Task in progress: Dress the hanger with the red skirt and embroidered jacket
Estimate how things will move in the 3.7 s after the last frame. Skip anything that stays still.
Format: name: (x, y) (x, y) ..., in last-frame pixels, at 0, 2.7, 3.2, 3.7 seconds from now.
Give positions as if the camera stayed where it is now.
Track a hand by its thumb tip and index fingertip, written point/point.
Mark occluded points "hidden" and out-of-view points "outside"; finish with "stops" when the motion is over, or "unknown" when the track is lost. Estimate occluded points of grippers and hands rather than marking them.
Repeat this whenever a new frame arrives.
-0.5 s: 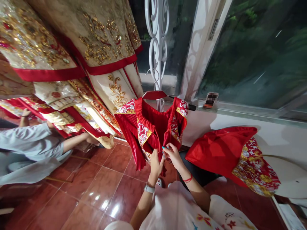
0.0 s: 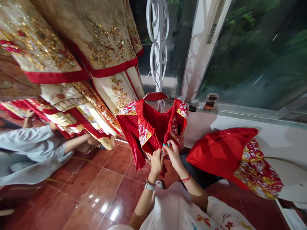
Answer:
left hand: (162, 154)/(164, 152) (128, 107)/(130, 108) unknown
right hand: (163, 144)/(168, 144) (160, 118)/(166, 126) (157, 116)/(158, 120) (159, 121)/(157, 118)

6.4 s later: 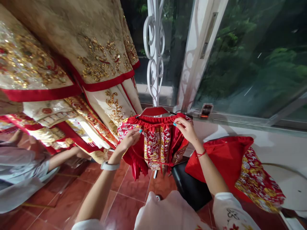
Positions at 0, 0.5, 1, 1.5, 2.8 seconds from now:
red pleated skirt with embroidered panels: (153, 143) (153, 146) (151, 149) (152, 146) (153, 143)
left hand: (143, 131)/(141, 134) (152, 131)/(156, 125) (155, 130)/(159, 127) (143, 129)/(145, 130) (129, 123)/(129, 118)
right hand: (175, 124)/(173, 124) (171, 120)/(167, 121) (155, 130)/(153, 132) (169, 124)/(166, 126) (182, 115)/(181, 108)

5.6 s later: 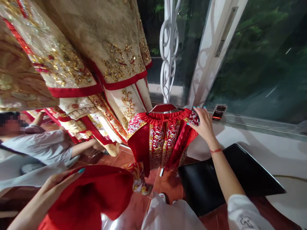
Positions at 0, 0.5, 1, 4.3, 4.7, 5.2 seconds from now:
red pleated skirt with embroidered panels: (161, 139) (163, 144) (164, 150) (188, 145) (166, 136) (166, 136)
right hand: (189, 123)/(193, 110) (190, 122)/(186, 116) (187, 124)/(184, 118) (206, 113)/(204, 115) (203, 127)/(197, 118) (179, 135)/(175, 122)

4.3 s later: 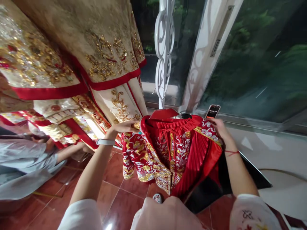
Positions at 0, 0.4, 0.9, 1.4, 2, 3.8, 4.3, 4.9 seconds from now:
red pleated skirt with embroidered panels: (185, 150) (162, 142) (162, 142) (162, 142) (162, 142) hidden (176, 159) (166, 189)
red and gold embroidered jacket: (151, 153) (155, 150) (157, 150) (157, 151) (159, 144) (161, 141) (158, 142) (158, 142)
left hand: (140, 133)/(145, 129) (143, 131)/(144, 120) (142, 129)/(136, 119) (149, 137)/(134, 124) (158, 138)/(148, 124) unknown
right hand: (203, 116)/(200, 117) (201, 131)/(194, 122) (176, 139)/(171, 125) (169, 140)/(173, 126) (183, 143)/(181, 134) (222, 150)/(213, 133) (202, 159)/(202, 143) (167, 152)/(167, 135)

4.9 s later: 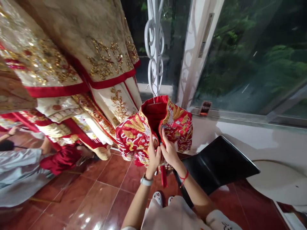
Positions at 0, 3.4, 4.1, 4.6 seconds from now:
left hand: (158, 144)/(149, 131) (162, 183)/(162, 180) (162, 184)/(161, 179) (164, 182)/(163, 183)

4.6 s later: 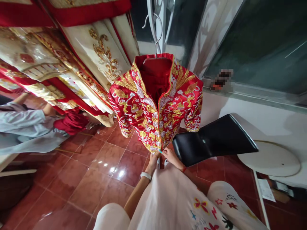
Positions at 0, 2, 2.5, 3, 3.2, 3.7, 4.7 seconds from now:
red and gold embroidered jacket: (157, 112) (157, 109) (156, 110) (154, 106) (154, 105) (155, 105) (156, 112)
left hand: (161, 151)/(160, 152) (158, 146)/(154, 136) (158, 143)/(155, 135) (116, 103)/(106, 97) (103, 75)/(109, 80) (115, 82)/(115, 83) (153, 91)/(160, 83)
right hand: (161, 152)/(164, 154) (158, 148)/(161, 150) (155, 113)/(159, 119) (195, 74)/(195, 72) (194, 69)/(190, 77) (194, 78)/(191, 78) (163, 96)/(157, 90)

